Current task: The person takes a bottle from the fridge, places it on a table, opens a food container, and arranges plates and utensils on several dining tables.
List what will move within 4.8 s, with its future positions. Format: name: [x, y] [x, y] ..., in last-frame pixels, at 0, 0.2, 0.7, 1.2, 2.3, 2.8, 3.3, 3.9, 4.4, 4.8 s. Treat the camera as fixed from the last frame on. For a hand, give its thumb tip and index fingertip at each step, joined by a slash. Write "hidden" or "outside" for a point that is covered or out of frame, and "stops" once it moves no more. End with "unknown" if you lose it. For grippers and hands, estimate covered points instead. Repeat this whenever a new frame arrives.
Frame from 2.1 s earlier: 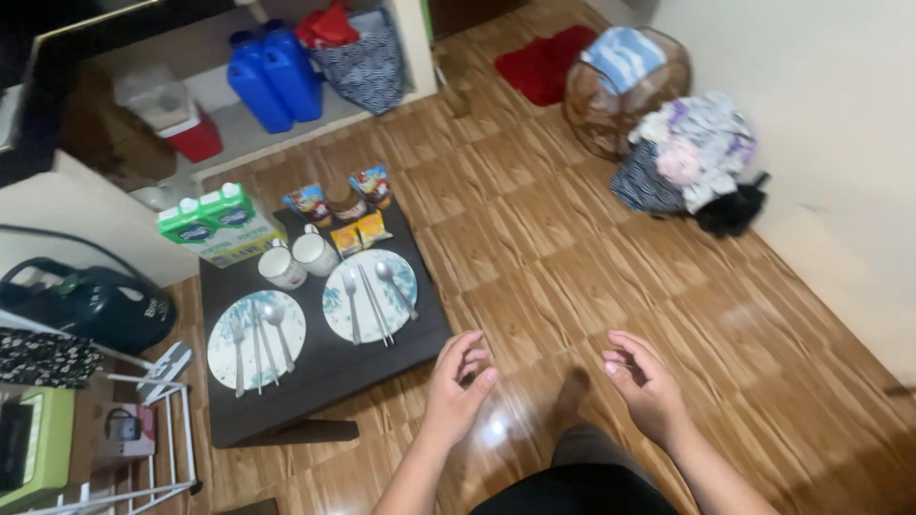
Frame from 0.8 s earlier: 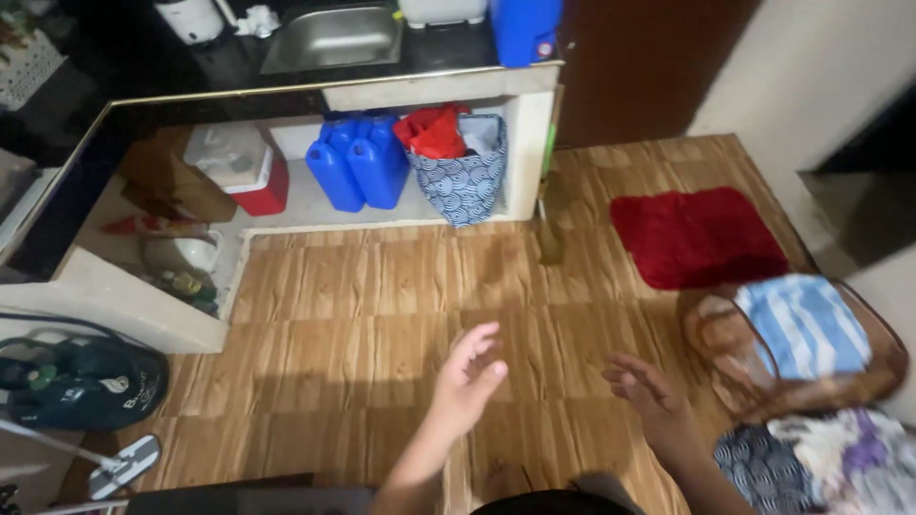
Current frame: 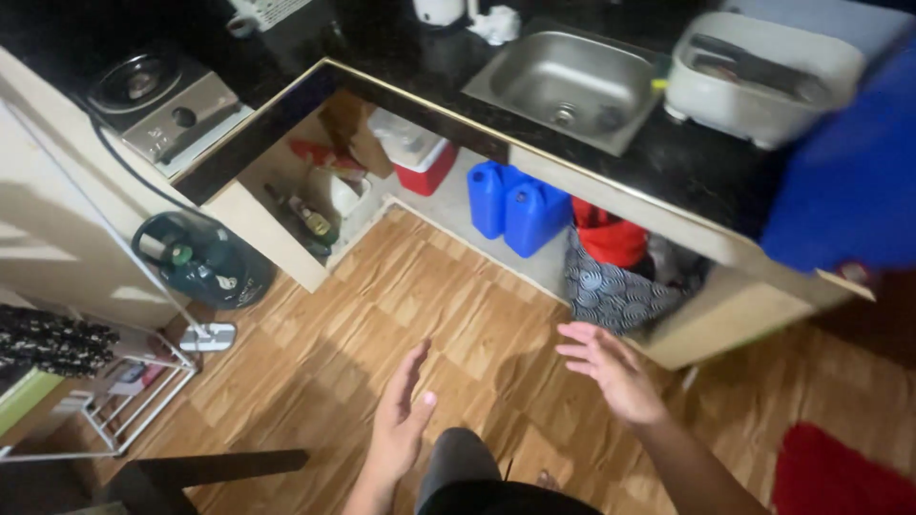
left hand: [432, 394]/[420, 350] [405, 340]/[393, 307] [354, 252]/[337, 225] [366, 344]/[307, 368] [610, 394]/[592, 467] [611, 418]/[607, 511] [542, 387]/[524, 459] [552, 372]/[533, 439] [551, 381]/[532, 444] [548, 379]/[527, 443]
right hand: [595, 343]/[572, 327] [551, 291]/[531, 282] [450, 202]/[432, 194] [354, 230]/[322, 258] [409, 337]/[409, 377] [375, 343]/[372, 392] [349, 322]/[351, 363] [360, 312]/[366, 350] stops

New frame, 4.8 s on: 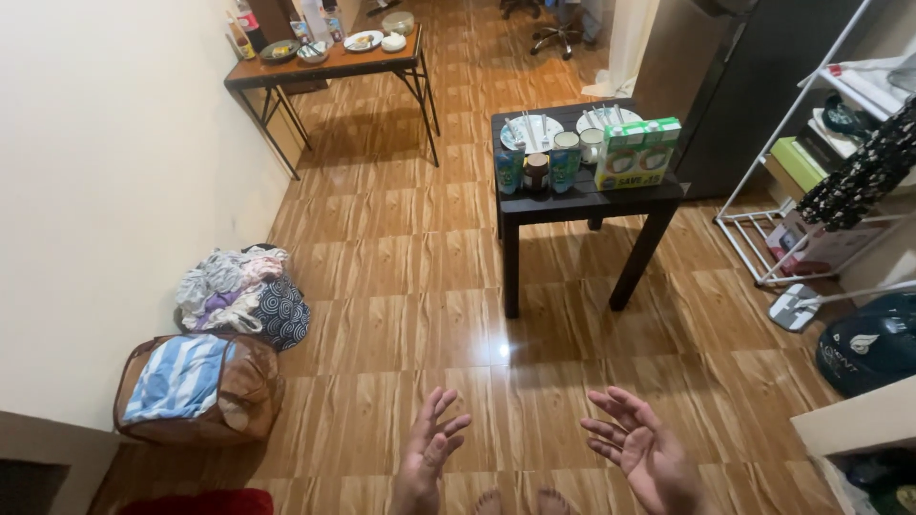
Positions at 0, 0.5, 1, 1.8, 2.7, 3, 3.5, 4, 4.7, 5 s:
left hand: [438, 434]/[435, 391] [473, 403]/[468, 364] [529, 298]/[519, 275] [496, 210]/[497, 202] [503, 173]/[501, 171] [503, 173]/[501, 170] [506, 162]/[512, 163] [530, 131]/[554, 145] [636, 179]/[660, 207] [661, 222]/[676, 260]
right hand: [647, 405]/[610, 391] [645, 379]/[609, 365] [698, 305]/[666, 295] [618, 213]/[598, 211] [589, 157]/[576, 163] [587, 155]/[574, 161] [584, 163]/[576, 166] [593, 172]/[593, 176] [612, 257]/[627, 265] [586, 293]/[603, 306]

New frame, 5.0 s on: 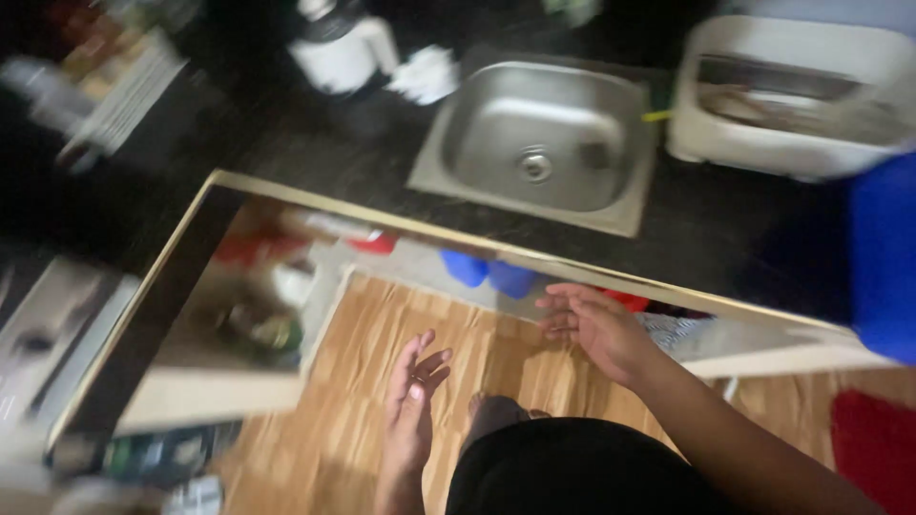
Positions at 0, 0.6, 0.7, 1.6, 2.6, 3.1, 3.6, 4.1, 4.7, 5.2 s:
white bowl with blue stripe: hidden hidden [593, 83] [593, 83] [503, 204] [526, 198] [546, 222] [528, 217] [486, 197] [482, 213]
small brown dish: [737, 104] [737, 104] [737, 104] [737, 104] [494, 153] [520, 161] [537, 173] [533, 173] [527, 208] [517, 200]
left hand: [417, 385]/[419, 338] [466, 251]/[485, 237] [462, 239]/[480, 228] [461, 216]/[471, 194] [483, 208]/[496, 203] [499, 201]/[511, 184] [522, 197]/[531, 190] [511, 192]/[516, 188] [460, 182]/[462, 169] [458, 201]/[459, 189]
right hand: [574, 301]/[549, 292] [599, 260]/[580, 254] [595, 252]/[576, 244] [550, 198]/[553, 188] [496, 217]/[494, 177] [528, 204]/[520, 167] [540, 195]/[532, 169] [558, 201]/[542, 167] [534, 212]/[522, 201] [530, 215]/[510, 192]

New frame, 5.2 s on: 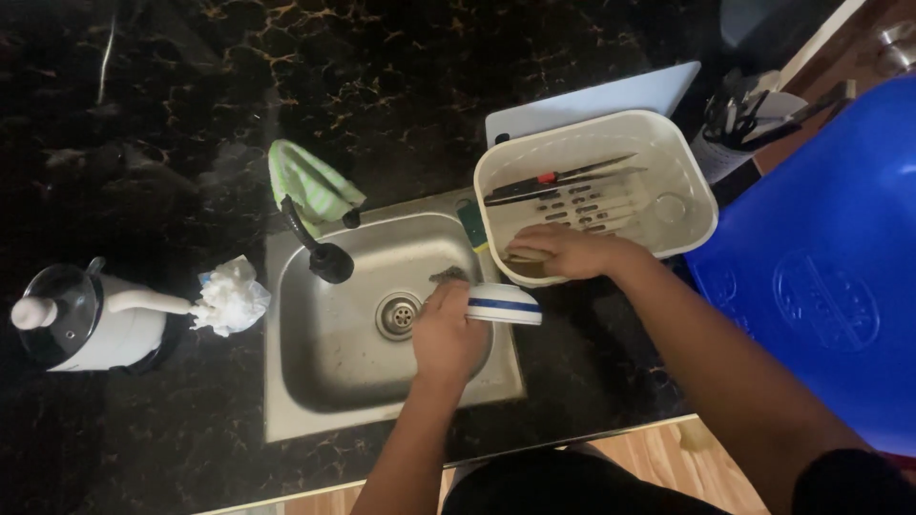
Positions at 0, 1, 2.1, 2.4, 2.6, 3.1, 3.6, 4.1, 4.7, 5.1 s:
white bowl with blue stripe: [502, 303] [472, 306] outside outside outside outside outside hidden outside outside
small brown dish: [528, 260] [599, 195] hidden hidden hidden hidden hidden hidden hidden hidden
left hand: [473, 304]/[469, 289] [444, 324]/[432, 298] outside outside outside outside outside outside outside outside
right hand: [545, 267]/[512, 245] [504, 300]/[482, 260] outside outside outside outside outside outside outside outside

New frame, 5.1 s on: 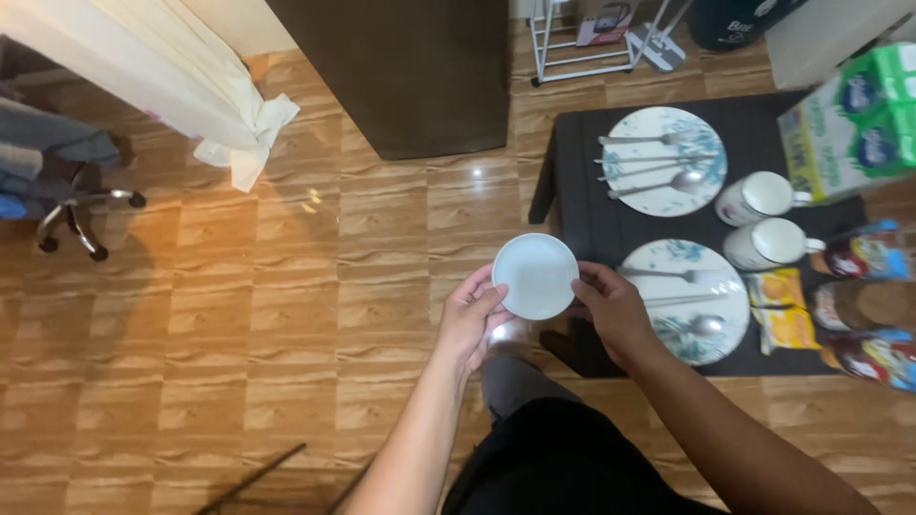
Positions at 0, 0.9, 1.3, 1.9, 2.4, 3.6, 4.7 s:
white bowl with blue stripe: [535, 276] outside outside outside outside outside outside
pair of metal chopsticks: [653, 164] [653, 164] [653, 164] [653, 164] [653, 164] [644, 118] [697, 100]
left hand: [505, 287]/[504, 265] [575, 79]/[585, 77] [636, 49]/[644, 54] [705, 44]/[714, 49] [690, 80]/[702, 84] [673, 48]/[684, 54] [682, 62]/[681, 75]
right hand: [575, 283]/[568, 270] [614, 124]/[615, 120] [641, 101]/[652, 104] [709, 72]/[723, 81] [700, 89]/[715, 104] [656, 85]/[659, 103] [714, 73]/[706, 77]

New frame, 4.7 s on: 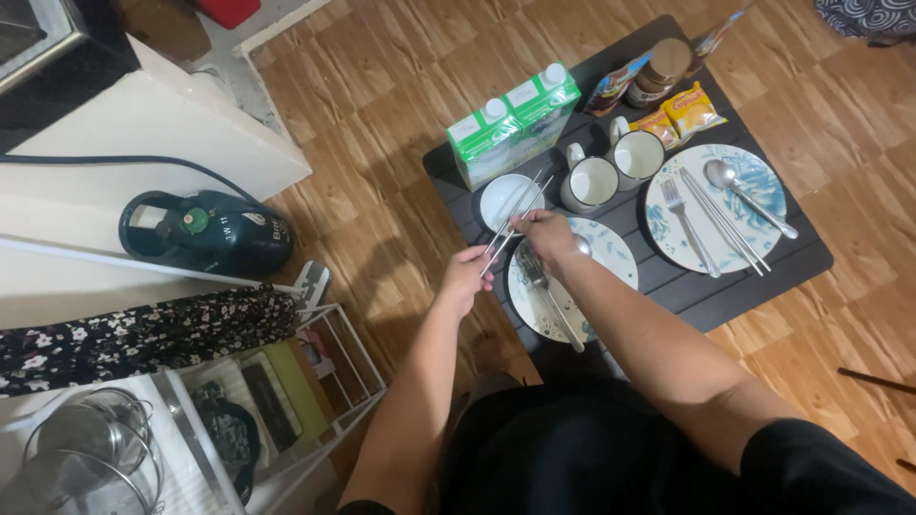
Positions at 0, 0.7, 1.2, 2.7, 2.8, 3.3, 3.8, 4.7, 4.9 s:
pair of metal chopsticks: [517, 222] [515, 217] [515, 204] [509, 192] [510, 192] [513, 195] [508, 178] stops
pair of metal chopsticks: [724, 220] [724, 220] [724, 220] [724, 220] [724, 220] [724, 220] [724, 220] [822, 126] [827, 119]
left hand: [488, 256]/[496, 250] [487, 247]/[487, 241] [482, 244]/[481, 239] [489, 244]/[481, 234] [487, 243]/[480, 233] [487, 243]/[481, 233] [485, 254]/[486, 255] [659, 219]/[657, 219] [679, 213]/[676, 214]
right hand: [512, 218]/[516, 225] [512, 215]/[527, 206] [515, 215]/[534, 205] [513, 216]/[527, 198] [512, 216]/[523, 196] [515, 216]/[527, 196] [523, 215]/[533, 213] [720, 178]/[722, 166] [709, 191]/[712, 184]

